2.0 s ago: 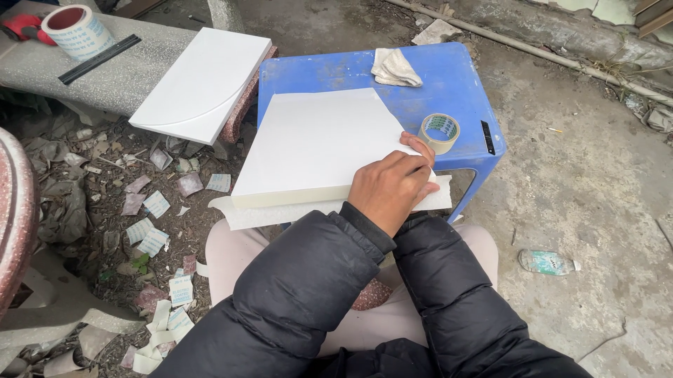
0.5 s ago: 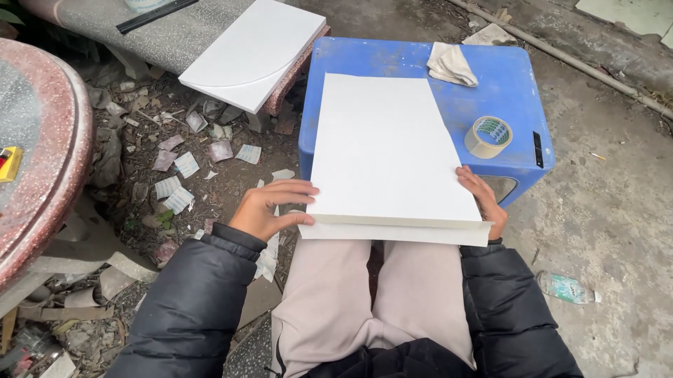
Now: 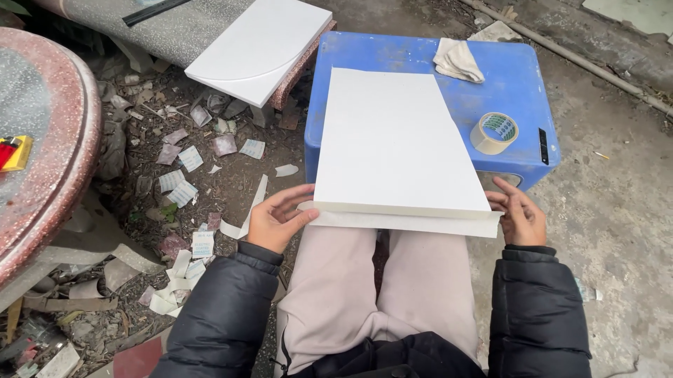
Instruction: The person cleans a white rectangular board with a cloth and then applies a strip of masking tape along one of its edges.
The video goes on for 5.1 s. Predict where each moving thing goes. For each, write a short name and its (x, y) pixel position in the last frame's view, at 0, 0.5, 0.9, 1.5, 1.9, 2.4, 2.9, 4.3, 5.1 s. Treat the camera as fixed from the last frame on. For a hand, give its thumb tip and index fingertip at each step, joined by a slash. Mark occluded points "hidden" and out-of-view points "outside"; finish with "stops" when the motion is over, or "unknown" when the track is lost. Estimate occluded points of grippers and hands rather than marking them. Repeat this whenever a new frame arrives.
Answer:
left hand: (321, 215)/(309, 188) (318, 211)/(310, 196) (331, 208)/(324, 188) (325, 208)/(330, 195) (316, 208)/(327, 196) (309, 205)/(325, 191) (312, 212)/(308, 200) (311, 196)/(310, 196) (312, 193)/(312, 192)
right hand: (512, 193)/(497, 179) (478, 222)/(487, 180) (470, 221)/(482, 184) (469, 215)/(474, 189) (475, 215)/(476, 191) (484, 216)/(483, 190) (487, 218)/(487, 211) (487, 208)/(492, 206) (491, 196)/(490, 199)

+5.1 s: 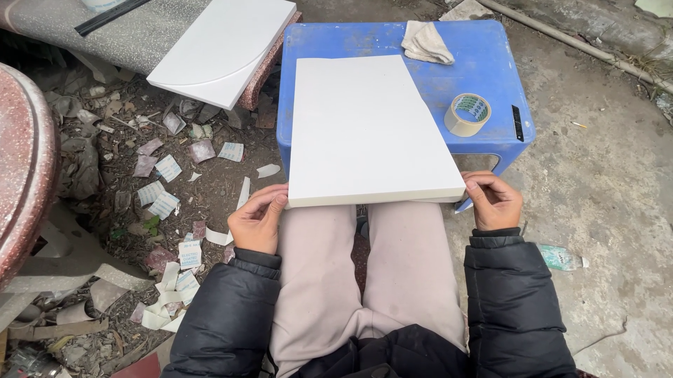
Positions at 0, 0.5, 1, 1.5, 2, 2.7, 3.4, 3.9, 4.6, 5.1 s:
white rectangular board: (363, 129) (363, 129) (360, 125) (363, 112) (359, 104) (316, 111) (309, 111) (318, 113) stops
left hand: (285, 194)/(285, 194) (286, 192)/(286, 191) (285, 181)/(286, 180) (274, 159)/(291, 146) (264, 144)/(275, 116) (156, 132)/(173, 112) (353, 191)/(362, 177) (323, 164)/(333, 151) (321, 151)/(329, 151) (318, 143)/(330, 141)
right hand: (467, 179)/(466, 182) (469, 176)/(461, 175) (464, 172)/(455, 169) (468, 157)/(460, 137) (474, 137)/(462, 126) (372, 141)/(351, 138) (357, 151)/(348, 158) (374, 142)/(359, 150) (400, 148)/(390, 152) (388, 177)/(380, 159)

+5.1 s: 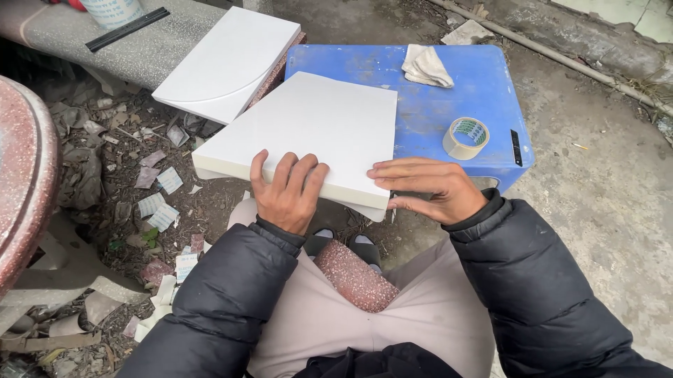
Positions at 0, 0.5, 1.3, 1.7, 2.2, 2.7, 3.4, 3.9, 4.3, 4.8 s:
white rectangular board: (313, 135) (314, 137) (314, 134) (317, 135) (321, 132) (327, 123) (346, 132) stops
left hand: (314, 167)/(325, 165) (315, 169)/(326, 167) (370, 218)/(369, 177) (357, 200)/(364, 176) (365, 182)/(373, 170) (380, 172)/(386, 161) (279, 185)/(273, 156) (268, 184)/(263, 180) (271, 188)/(277, 183) (274, 188)/(279, 189)
right hand: (381, 205)/(372, 187) (380, 205)/(371, 188) (374, 203)/(369, 182) (383, 208)/(371, 185) (375, 200)/(376, 175) (387, 176)/(384, 162) (420, 177)/(421, 170) (418, 183)/(421, 176) stops

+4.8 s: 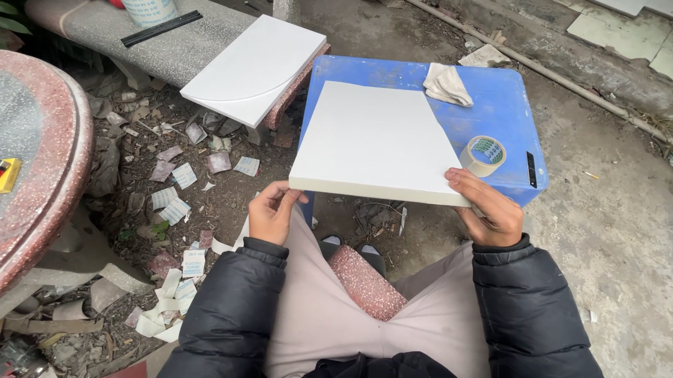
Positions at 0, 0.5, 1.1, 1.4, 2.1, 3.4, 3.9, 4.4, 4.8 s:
white rectangular board: (376, 139) (374, 140) (371, 139) (369, 139) (362, 143) (373, 128) stops
left hand: (295, 187)/(300, 188) (290, 180)/(287, 166) (294, 187)/(280, 165) (297, 180)/(280, 149) (391, 217)/(399, 189) (405, 219)/(407, 202) (410, 226)/(410, 199) (413, 217)/(409, 203) (412, 223)/(410, 202)
right hand: (443, 193)/(446, 185) (439, 193)/(444, 184) (424, 198)/(429, 187) (426, 198)/(430, 188) (404, 213)/(424, 184) (431, 228)/(424, 205) (418, 225)/(430, 201) (424, 213)/(430, 199) (421, 217)/(432, 201)

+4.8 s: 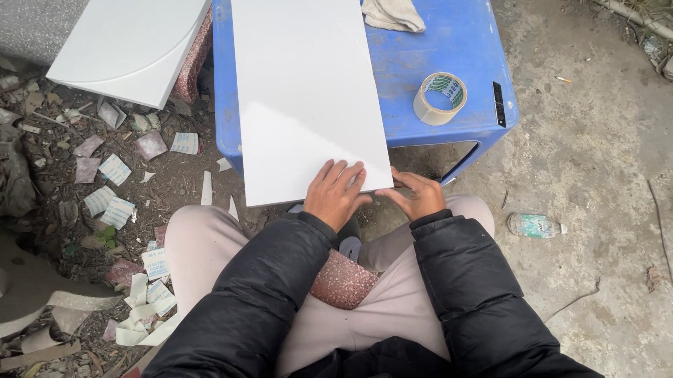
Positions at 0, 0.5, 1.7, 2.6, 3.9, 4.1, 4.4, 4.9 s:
left hand: (371, 198)/(364, 175) (354, 195)/(354, 174) (280, 202)/(247, 169) (273, 198)/(240, 169) (289, 196)/(242, 161) (278, 184)/(245, 162) (312, 204)/(301, 172) (324, 209)/(304, 161)
right hand: (379, 189)/(389, 167) (383, 187)/(388, 166) (376, 183)/(390, 156) (377, 197)/(394, 160) (333, 226)/(351, 184) (301, 233)/(325, 183) (302, 223)/(326, 173) (316, 203)/(334, 154)

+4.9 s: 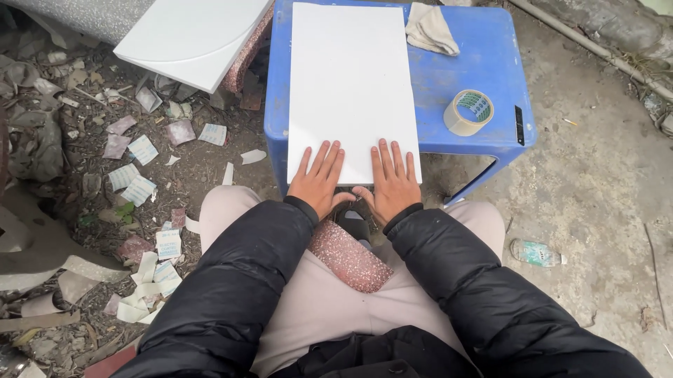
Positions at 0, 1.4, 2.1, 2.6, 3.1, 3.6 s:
white rectangular board: (351, 90) (349, 93) (356, 54) (357, 61) (355, 70) (356, 80)
left hand: (355, 198)/(345, 151) (256, 180)/(292, 181) (255, 99)/(276, 96) (288, 99)/(276, 108) (293, 107)/(276, 121) (306, 132)/(279, 139)
right hand: (352, 190)/(373, 149) (423, 143)/(405, 154) (448, 66)/(431, 81) (445, 77)/(430, 89) (440, 90)/(426, 99) (433, 107)/(419, 116)

